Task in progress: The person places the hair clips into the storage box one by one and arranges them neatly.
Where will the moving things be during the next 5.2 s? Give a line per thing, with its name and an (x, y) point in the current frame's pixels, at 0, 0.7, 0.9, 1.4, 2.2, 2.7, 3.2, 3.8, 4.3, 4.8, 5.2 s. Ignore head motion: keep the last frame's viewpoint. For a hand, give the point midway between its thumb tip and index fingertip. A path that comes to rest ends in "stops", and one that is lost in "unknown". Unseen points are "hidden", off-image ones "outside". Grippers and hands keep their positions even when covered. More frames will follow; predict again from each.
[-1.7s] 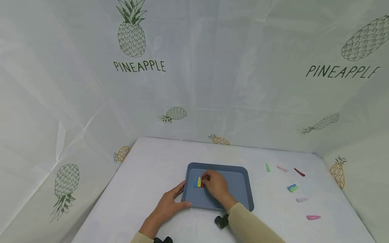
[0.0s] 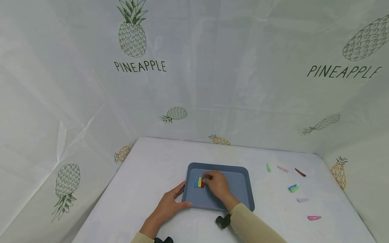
right hand: (205, 181) (208, 174) (214, 168) (239, 156) (275, 159) (275, 163) (276, 166) (273, 167) stops

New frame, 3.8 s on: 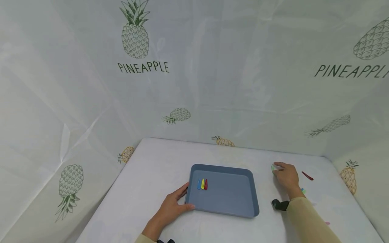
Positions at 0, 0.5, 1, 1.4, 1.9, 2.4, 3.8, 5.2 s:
light green hair clip: (274, 169) (274, 168) (272, 169) (272, 169) (270, 169) (266, 169) (242, 171) (215, 181)
right hand: (279, 170) (279, 170) (278, 170) (278, 169) (277, 168) (271, 169) (245, 170) (217, 179)

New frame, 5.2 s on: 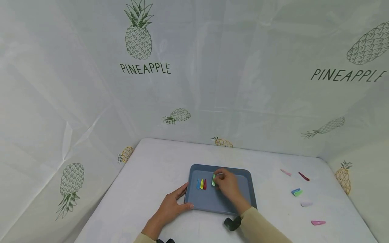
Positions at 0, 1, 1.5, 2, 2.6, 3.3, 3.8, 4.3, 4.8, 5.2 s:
right hand: (216, 179) (211, 183) (211, 183) (211, 185) (210, 185) (210, 183) (210, 181) (216, 176) (249, 175) (286, 186)

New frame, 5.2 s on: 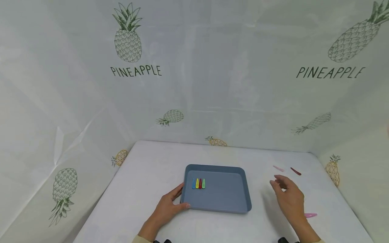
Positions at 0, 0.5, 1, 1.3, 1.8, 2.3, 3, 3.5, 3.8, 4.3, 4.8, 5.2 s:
bright pink hair clip: (311, 215) (311, 215) (315, 215) (316, 212) (314, 210) (313, 208) (310, 205) (293, 193) (281, 185) (259, 174) (231, 171) (220, 173)
right hand: (277, 181) (320, 206) (316, 216) (316, 214) (320, 214) (317, 214) (315, 204) (299, 192) (286, 185) (263, 173) (234, 170) (222, 173)

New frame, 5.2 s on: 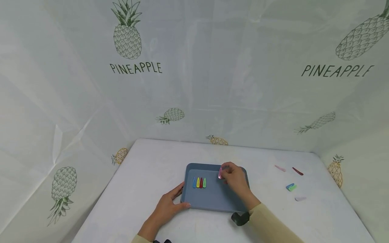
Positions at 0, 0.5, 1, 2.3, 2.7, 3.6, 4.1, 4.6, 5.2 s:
bright pink hair clip: (221, 173) (212, 179) (209, 181) (208, 183) stops
right hand: (223, 173) (214, 178) (210, 181) (209, 183) (209, 184) (209, 181) (210, 177) (231, 170) (282, 177)

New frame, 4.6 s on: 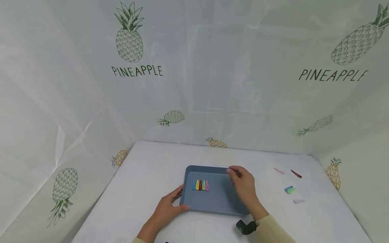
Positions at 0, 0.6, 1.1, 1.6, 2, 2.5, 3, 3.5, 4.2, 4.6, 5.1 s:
lavender hair clip: (298, 201) hidden hidden hidden (301, 201) (301, 200) (301, 198) (300, 198) (298, 198) (297, 197) (288, 190)
right hand: (230, 172) (281, 179) (307, 192) (304, 197) (305, 198) (307, 199) (308, 202) (306, 202) (305, 200) (305, 197) (294, 188)

